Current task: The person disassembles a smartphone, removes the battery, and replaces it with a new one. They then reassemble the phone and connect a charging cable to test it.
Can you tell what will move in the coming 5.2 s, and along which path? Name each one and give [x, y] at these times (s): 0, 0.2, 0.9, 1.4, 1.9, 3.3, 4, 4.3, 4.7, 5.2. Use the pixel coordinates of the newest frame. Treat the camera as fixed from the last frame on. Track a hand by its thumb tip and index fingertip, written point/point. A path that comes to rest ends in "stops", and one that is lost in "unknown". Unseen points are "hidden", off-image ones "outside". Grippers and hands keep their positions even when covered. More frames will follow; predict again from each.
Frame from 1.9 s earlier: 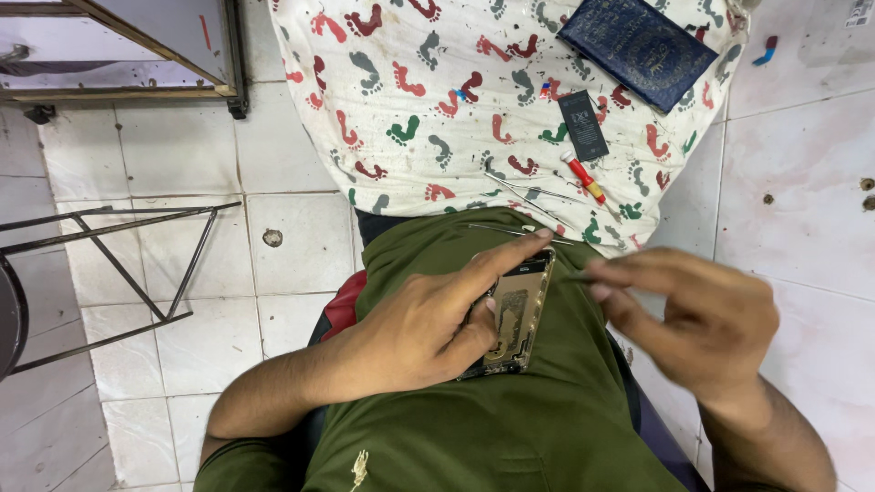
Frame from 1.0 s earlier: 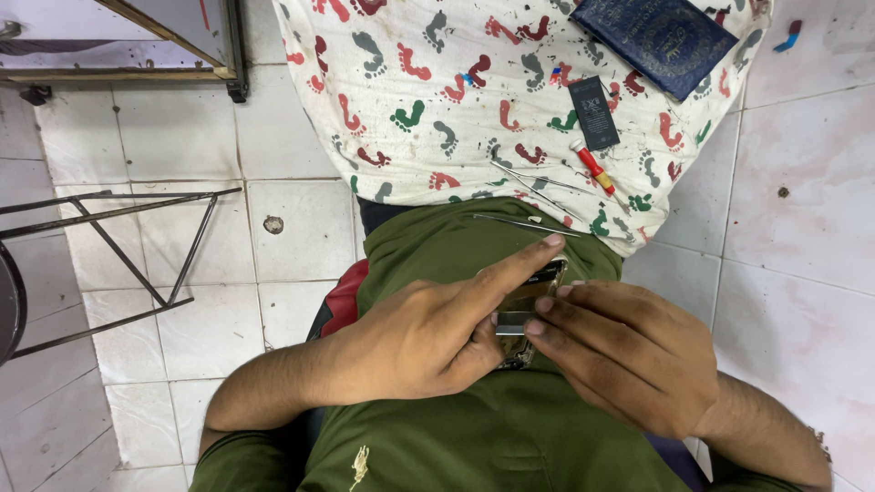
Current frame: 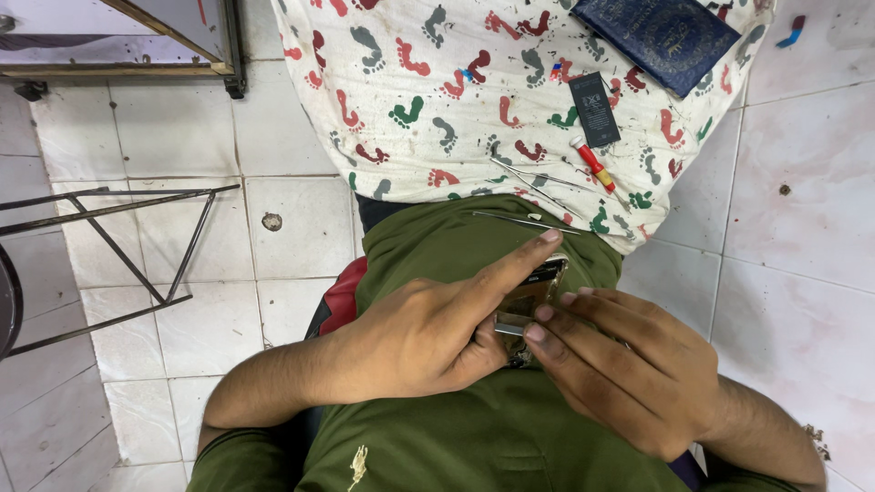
opened gold smartphone housing: [525, 306] [525, 308] [533, 308] [547, 243] [558, 242] [517, 278] [514, 342] [512, 347] [513, 346] [555, 275]
small metal razor blade: [510, 327] [506, 327] [514, 332] [548, 280] [562, 289] [564, 301] [550, 325] [546, 326] [543, 328] hidden
left hand: [492, 335]/[539, 237] [491, 339]/[538, 239] [492, 349]/[529, 242] [533, 301]/[496, 224] [541, 397]/[527, 214] [498, 228]/[552, 212] [527, 261]/[573, 271] [527, 267]/[575, 270] [528, 276]/[572, 273] [517, 328]/[566, 288]
right hand: [544, 333]/[540, 324] [543, 336]/[534, 325] [541, 349]/[538, 337] [565, 313]/[574, 290] [571, 307]/[585, 279] [576, 309]/[592, 301] [576, 336]/[570, 312] [562, 332]/[564, 309] [564, 334]/[560, 313] [561, 346]/[565, 322]

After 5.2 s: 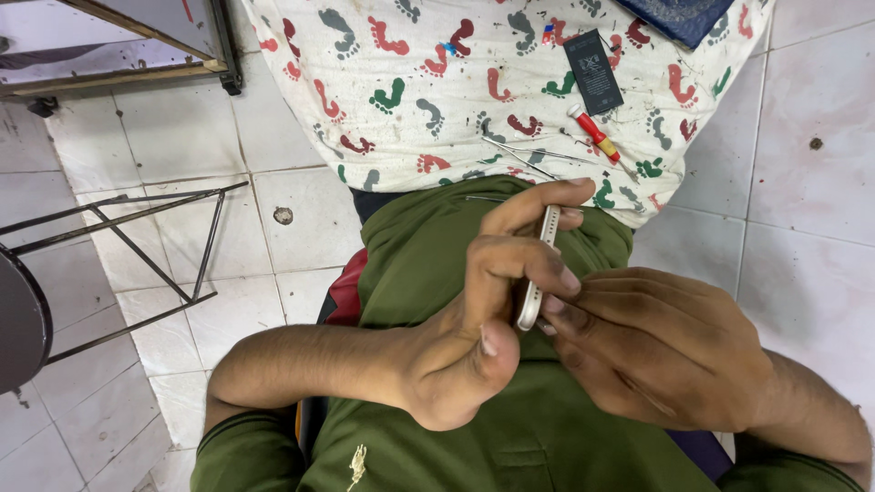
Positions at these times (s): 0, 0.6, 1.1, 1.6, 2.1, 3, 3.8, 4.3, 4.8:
opened gold smartphone housing: [539, 267] [504, 250] [522, 279] [532, 298] [532, 286] [513, 318] [524, 281] [533, 299] [532, 287]
small metal razor blade: hidden hidden [526, 296] [541, 292] [547, 297] hidden [534, 302] [546, 293] [557, 301]
left hand: [496, 328]/[555, 277] [514, 364]/[534, 315] [448, 230]/[528, 224] [488, 243]/[568, 227] [497, 249]/[570, 228] [481, 448]/[543, 363] [447, 239]/[531, 228] [479, 230]/[566, 230] [507, 254]/[575, 237]
right hand: [562, 333]/[560, 310] [535, 285]/[521, 268] [557, 316]/[548, 298] [577, 314]/[566, 288] [574, 298]/[564, 282] [551, 329]/[551, 314] [566, 322]/[552, 300] [582, 308]/[568, 290] [592, 298]/[574, 277]

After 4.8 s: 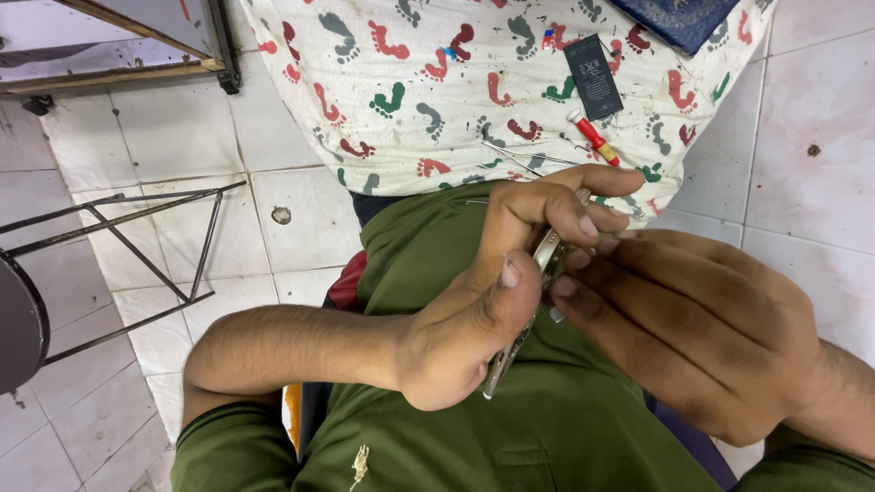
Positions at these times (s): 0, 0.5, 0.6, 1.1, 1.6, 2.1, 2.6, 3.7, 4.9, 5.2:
opened gold smartphone housing: [533, 298] [538, 283] [531, 293] [527, 306] [510, 284] [525, 280] [554, 272] [590, 249] [588, 267] [585, 269]
small metal razor blade: [556, 309] hidden hidden hidden hidden [633, 294] [584, 311] [580, 317] [624, 328] [618, 337]
left hand: [508, 266]/[575, 247] [505, 360]/[561, 301] [503, 372]/[556, 313] [494, 426]/[551, 364] [554, 362]/[552, 381] [424, 173]/[513, 184] [489, 187]/[539, 165] [560, 183]/[559, 125] [553, 225]/[576, 170] [547, 240]/[570, 188]
right hand: [592, 305]/[574, 285] [552, 326]/[570, 317] [559, 335]/[577, 323] [550, 346]/[551, 332] [536, 321]/[526, 319] [630, 296]/[631, 270] [598, 315]/[598, 292] [597, 313]/[604, 296] [629, 326]/[635, 298] [622, 332]/[626, 305]

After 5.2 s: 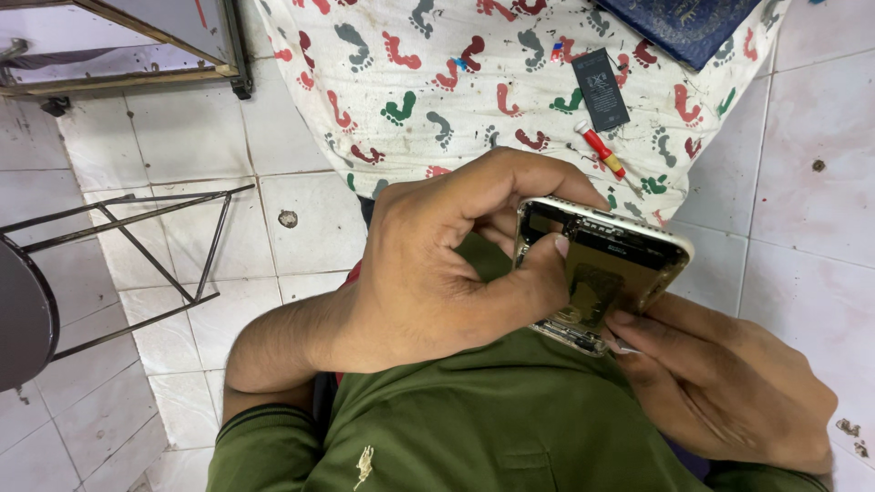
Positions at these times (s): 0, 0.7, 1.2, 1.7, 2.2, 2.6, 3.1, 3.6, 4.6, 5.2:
opened gold smartphone housing: [591, 277] [590, 307] [583, 303] [582, 303] [587, 316] [588, 306] [580, 295] [581, 288] [567, 296] [573, 284]
small metal razor blade: [622, 346] [643, 373] [635, 387] [622, 385] [608, 391] [627, 382] [612, 368] [600, 358] [605, 367] [621, 348]
left hand: [554, 248]/[578, 198] [549, 264]/[589, 215] [552, 275]/[572, 235] [550, 273]/[565, 234] [546, 273]/[557, 258] [544, 275]/[572, 229] [547, 262]/[568, 213] [539, 240]/[541, 209] [518, 282]/[545, 255] [513, 261]/[577, 211]
right hand: [626, 341]/[630, 314] [660, 390]/[630, 338] [635, 387]/[638, 347] [615, 383]/[623, 354] [606, 381]/[620, 362] [635, 390]/[621, 344] [634, 389]/[613, 332] [616, 358]/[616, 331] [623, 379]/[613, 340] [631, 368]/[616, 317]

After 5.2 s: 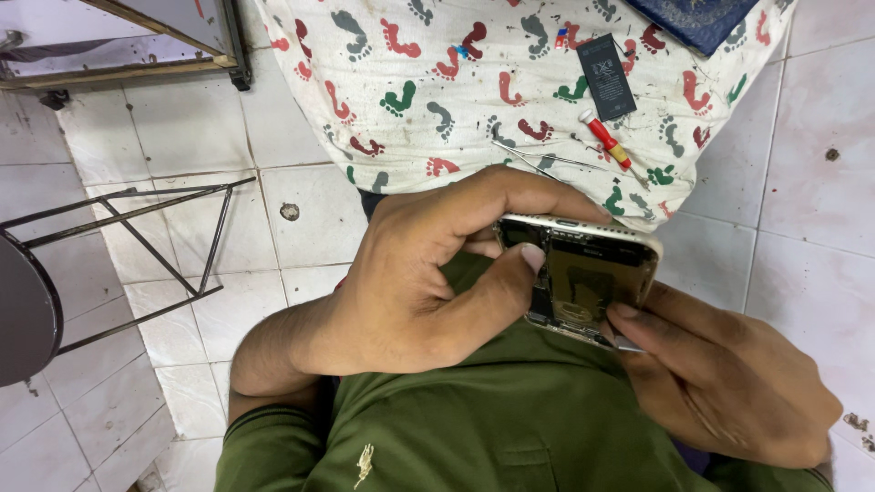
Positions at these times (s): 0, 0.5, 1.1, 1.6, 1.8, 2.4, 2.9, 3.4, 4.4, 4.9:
opened gold smartphone housing: [577, 280] [571, 277] [576, 271] [574, 265] [574, 266] [577, 279] [518, 218] [479, 168] [538, 163] [541, 174]
small metal razor blade: [625, 342] [616, 334] [619, 326] [651, 294] [654, 281] [646, 325] hidden hidden hidden hidden
left hand: [515, 256]/[581, 205] [527, 252]/[565, 212] [527, 255]/[575, 200] [523, 252]/[571, 153] [521, 266]/[573, 155] [528, 272]/[575, 183] [485, 209]/[508, 116] [453, 152]/[457, 79] [496, 199]/[520, 135] [467, 221]/[503, 131]
right hand: [635, 362]/[620, 311] [629, 354]/[615, 303] [630, 340]/[621, 295] [642, 283]/[652, 259] [641, 272]/[654, 247] [637, 313]/[645, 288] [630, 190]/[627, 174] [571, 169]/[565, 139] [609, 154]/[636, 80] [611, 157]/[625, 79]

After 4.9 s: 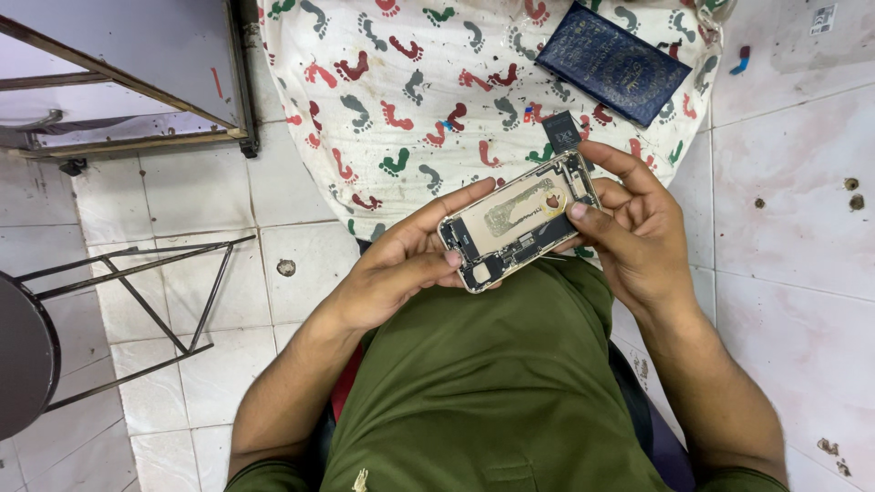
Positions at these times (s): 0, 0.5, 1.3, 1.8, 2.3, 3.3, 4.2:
opened gold smartphone housing: [518, 221] [528, 219] [407, 149] [425, 157] [471, 208] [489, 218] [503, 169]
black phone battery: [565, 141] [565, 141] [567, 142] [574, 131] [516, 225] [485, 201] [497, 159]
left hand: [456, 262]/[484, 187] [459, 258]/[479, 200] [423, 205]/[410, 131] [433, 204]/[421, 138] [431, 232]/[469, 190] [479, 233]/[494, 195] [499, 202]/[513, 171]
right hand: [576, 206]/[582, 145] [581, 228]/[617, 151] [561, 156]/[583, 127] [574, 137]/[581, 121] [542, 237]/[529, 229] [527, 215]/[506, 189] [521, 160]/[515, 134]

